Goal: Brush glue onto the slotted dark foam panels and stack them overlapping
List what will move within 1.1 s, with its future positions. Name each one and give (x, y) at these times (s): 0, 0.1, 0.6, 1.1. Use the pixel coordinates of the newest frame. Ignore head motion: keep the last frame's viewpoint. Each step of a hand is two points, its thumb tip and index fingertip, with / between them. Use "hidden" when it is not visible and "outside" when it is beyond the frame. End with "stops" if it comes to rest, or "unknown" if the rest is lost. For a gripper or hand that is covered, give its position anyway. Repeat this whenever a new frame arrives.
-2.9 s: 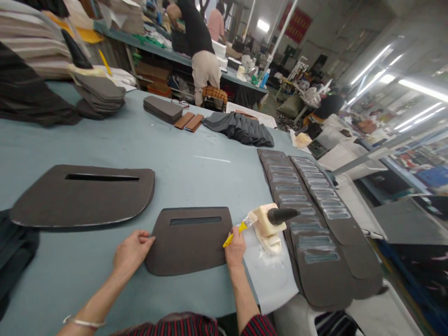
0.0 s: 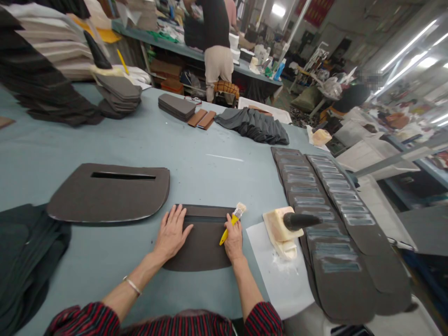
yellow-handled glue brush: (233, 222) (233, 222) (234, 218) (240, 213)
dark fabric sheet: (27, 261) (27, 261) (27, 261) outside
left hand: (190, 226)/(186, 210) (191, 227)/(186, 208) (190, 223)/(184, 205) (6, 266)/outside
right hand: (229, 229)/(224, 227) (228, 228)/(223, 227) (229, 226)/(225, 220) (227, 220)/(229, 217)

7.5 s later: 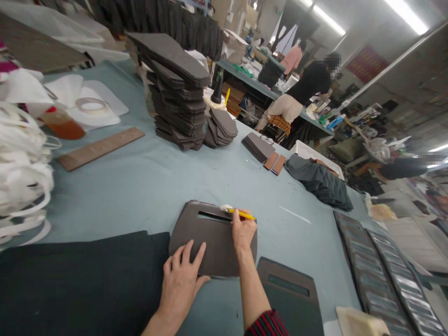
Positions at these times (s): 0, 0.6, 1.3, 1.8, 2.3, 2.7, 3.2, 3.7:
yellow-handled glue brush: (239, 213) (269, 226) (191, 223) (189, 283) (287, 280) (275, 259) (234, 239) (263, 239)
left hand: (202, 271)/(205, 245) (205, 268)/(207, 245) (220, 292)/(222, 271) (156, 277)/(164, 257) (201, 269)/(205, 250) (214, 278)/(227, 264) (214, 268)/(219, 252) (212, 269)/(219, 252)
right hand: (238, 209)/(236, 212) (264, 221)/(261, 223) (185, 230)/(184, 227) (186, 281)/(185, 281) (284, 276)/(281, 274) (272, 257)/(269, 256) (233, 237)/(232, 237) (262, 234)/(260, 238)

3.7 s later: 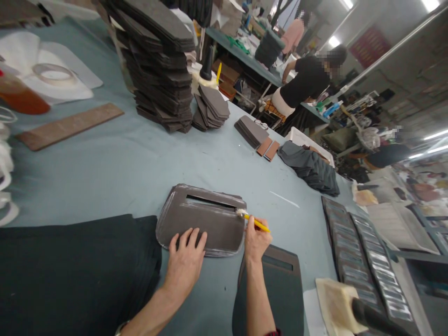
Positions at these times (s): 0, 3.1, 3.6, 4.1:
yellow-handled glue brush: (252, 220) hidden hidden outside
slotted dark foam panel: (202, 220) hidden hidden (257, 335)

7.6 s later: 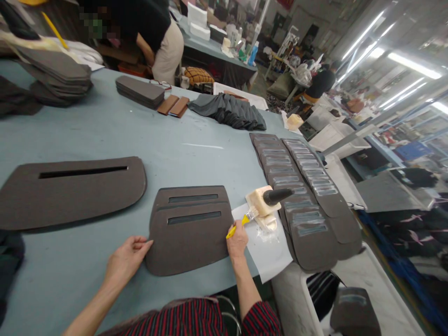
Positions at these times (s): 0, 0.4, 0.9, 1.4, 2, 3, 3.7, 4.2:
yellow-handled glue brush: (242, 223) (241, 222) (241, 222) (241, 222) (240, 222) (241, 223) (226, 210) (226, 211)
left hand: (151, 241)/(144, 242) (151, 241)/(144, 242) (151, 241)/(146, 240) (150, 241)/(146, 240) (150, 241)/(146, 242) (160, 235)/(158, 226) (162, 233)/(161, 223) (161, 233)/(161, 222)
right hand: (235, 227)/(233, 226) (234, 226)/(233, 226) (233, 226)/(233, 225) (233, 226)/(233, 226) (232, 226)/(232, 226) (233, 227)/(232, 224) (222, 219)/(217, 215) (221, 218)/(216, 216)

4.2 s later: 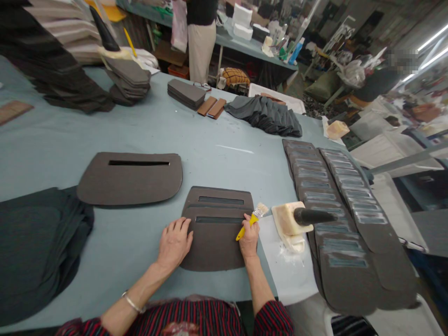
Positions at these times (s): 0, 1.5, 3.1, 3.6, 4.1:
yellow-handled glue brush: (251, 221) (262, 194) hidden hidden (160, 253)
dark fabric sheet: (38, 250) (38, 250) hidden hidden outside
left hand: (191, 232)/(192, 221) (194, 195)/(190, 188) unknown
right hand: (246, 228)/(241, 224) (250, 198)/(250, 197) unknown

